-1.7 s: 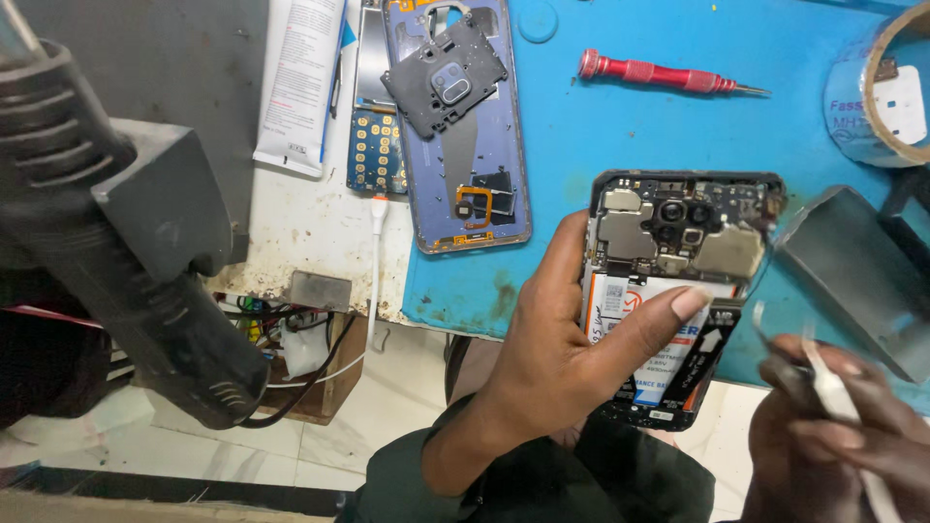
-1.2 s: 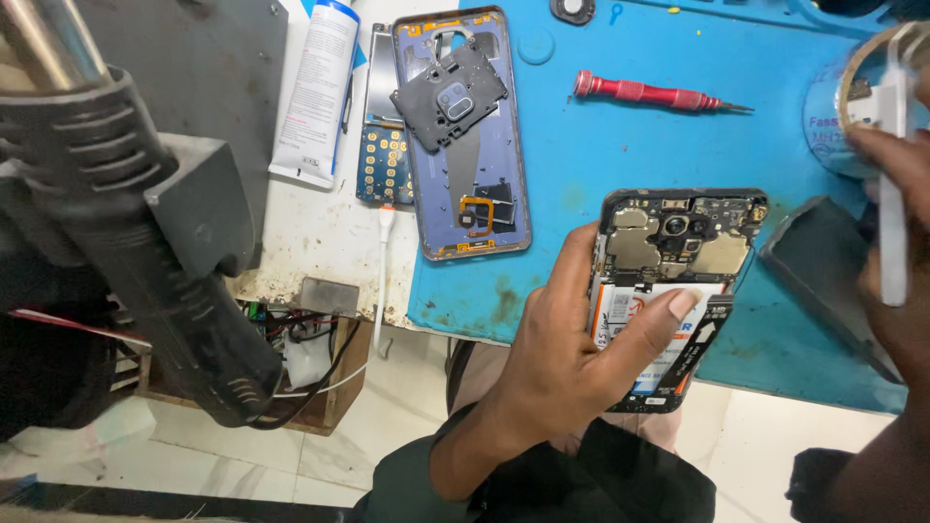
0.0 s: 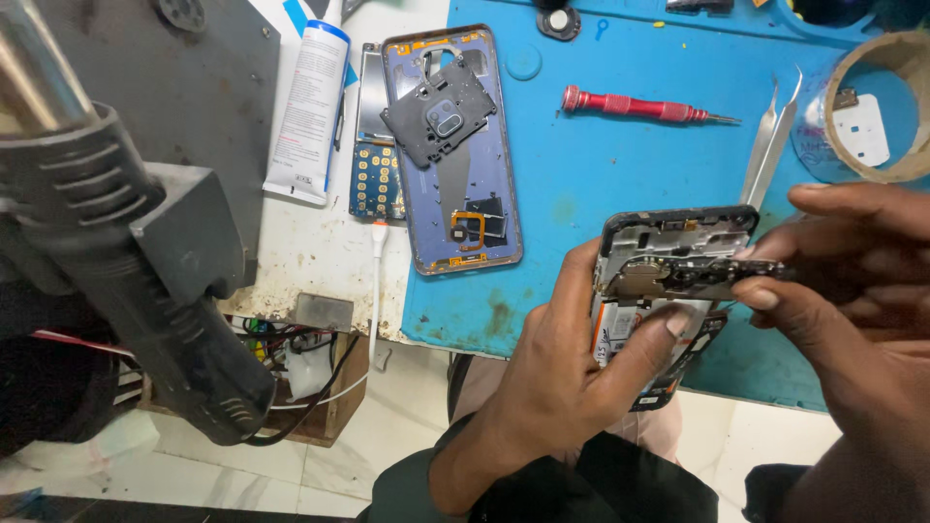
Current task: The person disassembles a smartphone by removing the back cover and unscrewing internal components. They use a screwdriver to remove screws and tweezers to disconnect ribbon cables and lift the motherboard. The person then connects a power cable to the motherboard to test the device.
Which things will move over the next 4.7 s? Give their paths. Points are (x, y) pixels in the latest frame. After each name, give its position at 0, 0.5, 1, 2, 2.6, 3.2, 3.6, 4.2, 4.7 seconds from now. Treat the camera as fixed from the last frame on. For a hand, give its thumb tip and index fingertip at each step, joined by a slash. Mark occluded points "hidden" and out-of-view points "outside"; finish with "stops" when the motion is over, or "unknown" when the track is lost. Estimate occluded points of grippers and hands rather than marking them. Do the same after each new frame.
opened smartphone: (666, 308) (662, 304) (657, 306) (658, 307) (639, 290) (644, 305) (640, 303) (625, 289) (609, 321)
phone motherboard: (695, 275) (698, 260) (694, 271) (679, 269) (670, 261) (652, 265) (645, 264) (623, 244) (578, 294)
left hand: (673, 321)/(636, 243) (684, 330)/(611, 206) (693, 341)/(591, 195) (625, 310)/(641, 255) (610, 283)/(645, 260) (604, 287)/(611, 263) (598, 288)/(605, 258) (603, 302)/(596, 241) (605, 390)/(560, 289)
right hand: (758, 280)/(804, 207) (766, 267)/(800, 214) (763, 271)/(802, 225) (738, 261)/(800, 217) (710, 290)/(759, 235) (716, 279)/(721, 247) (694, 301)/(704, 234) (667, 290)/(706, 219) (620, 418)/(668, 296)

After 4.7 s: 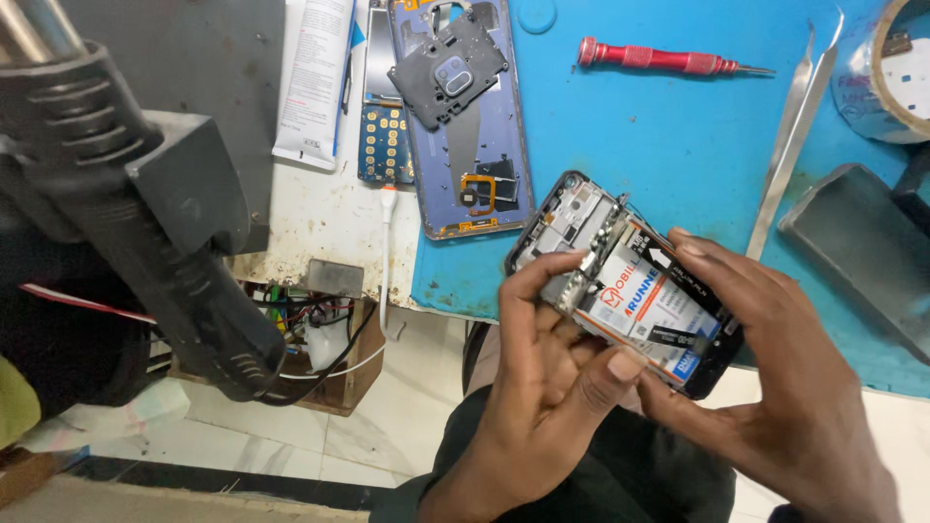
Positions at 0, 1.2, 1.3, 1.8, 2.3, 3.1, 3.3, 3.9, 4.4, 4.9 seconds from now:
opened smartphone: (628, 285) (642, 308) (644, 305) (645, 308) (645, 305) (642, 304) (642, 304) (654, 308) (657, 312) (663, 311)
phone motherboard: (596, 254) (566, 271) (574, 274) (586, 285) (588, 282) (585, 281) (588, 281) (603, 295) (609, 301) (616, 300)
left hand: (621, 352)/(576, 251) (575, 300)/(542, 264) (579, 291)/(544, 240) (589, 289)/(581, 237) (589, 283)/(579, 233) (583, 282)/(580, 231) (584, 283)/(583, 227) (594, 286)/(594, 215) (588, 278)/(610, 229) (594, 278)/(614, 229)
right hand: (636, 388)/(693, 260) (661, 309)/(656, 281) (662, 306)/(657, 277) (667, 301)/(647, 268) (667, 296)/(647, 266) (659, 298)/(638, 268) (651, 305)/(636, 277) (653, 292)/(652, 272) (656, 292)/(661, 271) (658, 298)/(670, 269)

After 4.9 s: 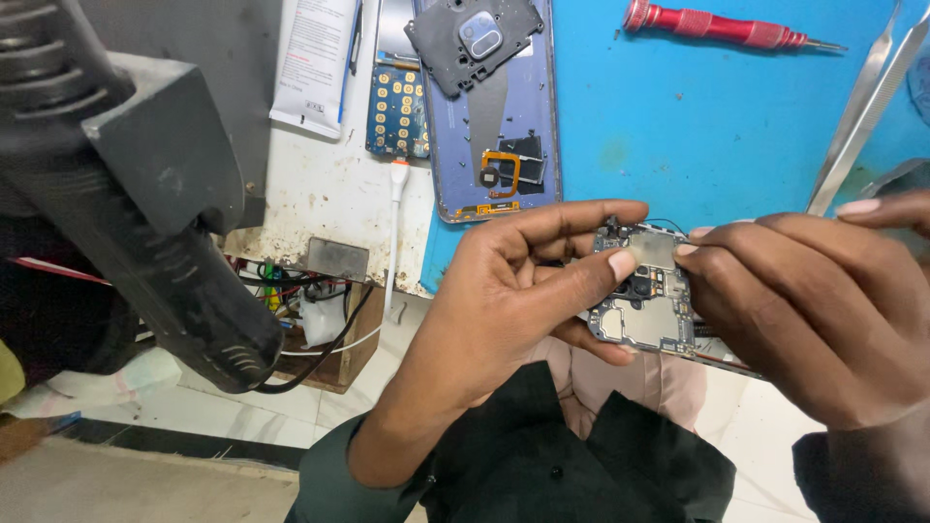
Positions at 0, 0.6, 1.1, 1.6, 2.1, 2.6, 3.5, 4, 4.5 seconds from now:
opened smartphone: (692, 299) (702, 279) (696, 284) (689, 284) (687, 284) (688, 284) (696, 293) stops
phone motherboard: (641, 286) (628, 252) (626, 259) (623, 258) (627, 262) (623, 277) (629, 280) (614, 270) (611, 272)
left hand: (619, 260)/(642, 206) (611, 248)/(613, 157) (620, 283)/(609, 175) (623, 288)/(609, 176) (626, 289)/(614, 179) (629, 294)/(620, 196) (635, 293)/(626, 197) (617, 297)/(612, 192) (618, 297)/(616, 202)
right hand: (683, 284)/(701, 254) (642, 355)/(661, 323) (655, 352)/(670, 329) (646, 344)/(659, 320) (650, 337)/(655, 317) (651, 345)/(664, 334) (675, 365)/(703, 323) (725, 365)/(741, 337) (643, 331)/(657, 297)

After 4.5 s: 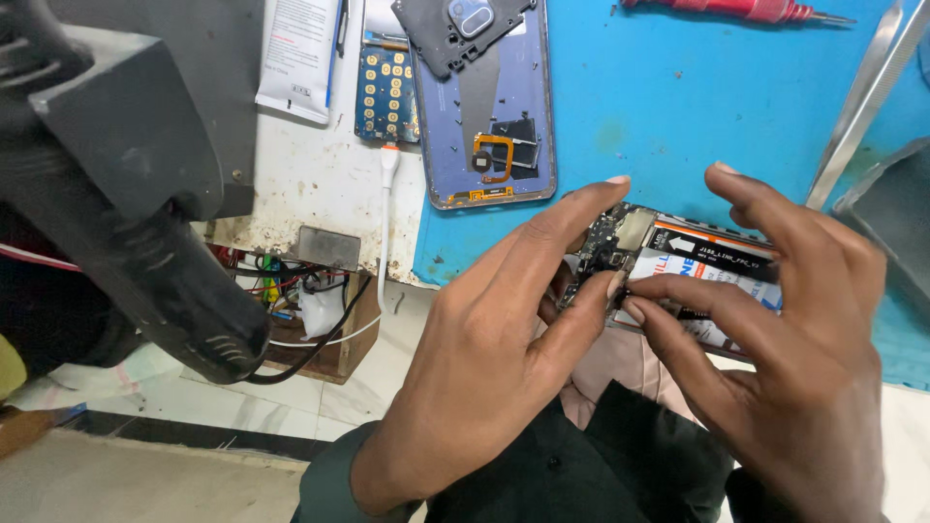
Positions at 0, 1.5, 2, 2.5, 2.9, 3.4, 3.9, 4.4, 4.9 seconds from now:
phone motherboard: (604, 259) (608, 266) (606, 265) (610, 270) (613, 273) (621, 277) (610, 273) (594, 270) (607, 277)
left hand: (613, 285)/(609, 184) (611, 305)/(582, 201) (600, 306)/(571, 200) (603, 307)/(582, 215) (606, 310)/(592, 223) (608, 323)/(587, 235) (599, 319)/(574, 208) (622, 333)/(551, 203) (591, 375)/(561, 245)
right hand: (641, 320)/(655, 285) (639, 319)/(657, 291) (642, 316)/(658, 288) (637, 314)/(657, 285) (635, 313)/(657, 284) (638, 315)/(660, 281) (645, 309)/(661, 276) (736, 385)/(792, 289) (693, 392)/(752, 280)

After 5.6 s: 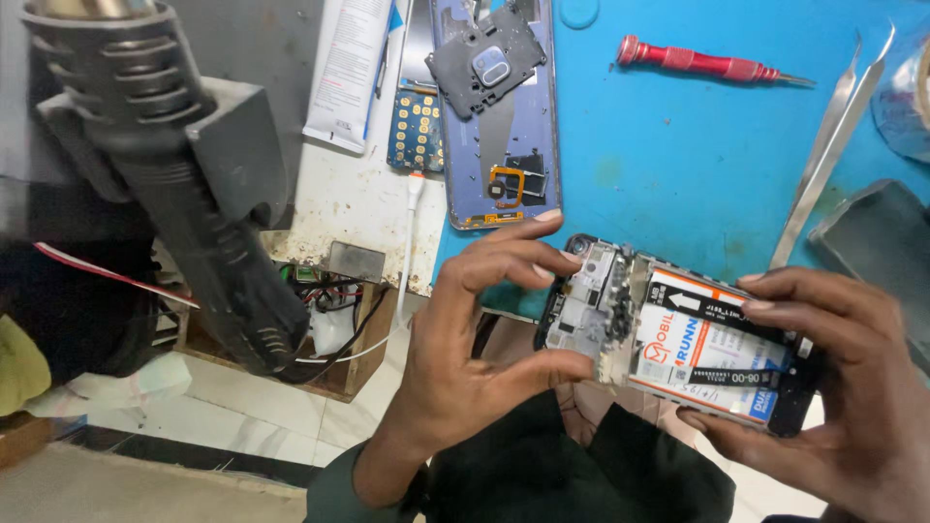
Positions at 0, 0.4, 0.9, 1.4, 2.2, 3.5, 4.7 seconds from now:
opened smartphone: (677, 334) (635, 380) (572, 458) (443, 491) (380, 438) (304, 451) (304, 388)
phone motherboard: (620, 312) (601, 393) (510, 457) (337, 520) (343, 411) (259, 431) hidden
red charging cable with white plug: (109, 275) (109, 275) (109, 275) (109, 275) (109, 275) (222, 378) (310, 440)
left hand: (591, 373)/(546, 272) (540, 520)/(561, 397) outside/(480, 451) (310, 503)/outside (355, 442)/(361, 417) (303, 458)/(289, 439) (243, 385)/(272, 349)
right hand: (696, 413)/(769, 300) (676, 458)/(738, 341) (640, 518)/(645, 419) (540, 503)/(526, 429) (453, 395)/(447, 387) (295, 338)/(292, 322) (485, 411)/(467, 391)

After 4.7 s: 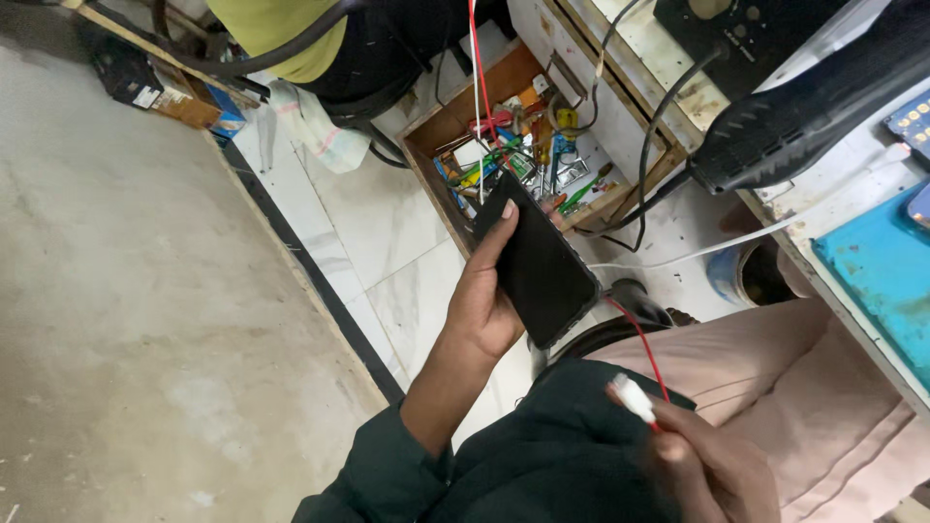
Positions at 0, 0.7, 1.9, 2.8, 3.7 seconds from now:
opened smartphone: (536, 261) (537, 266) (493, 283) (515, 292) (558, 281)
red charging cable with white plug: (628, 317) (614, 313) (452, 176) (460, 184) (465, 232)
left hand: (507, 210)/(542, 207) (508, 220)/(535, 219) (481, 254)/(493, 248) (513, 266)/(529, 254) (481, 239)/(590, 233)
right hand: (671, 433)/(648, 400) (603, 361)/(599, 331) (638, 343)/(636, 332) (624, 359)/(618, 358) (676, 358)/(670, 371)

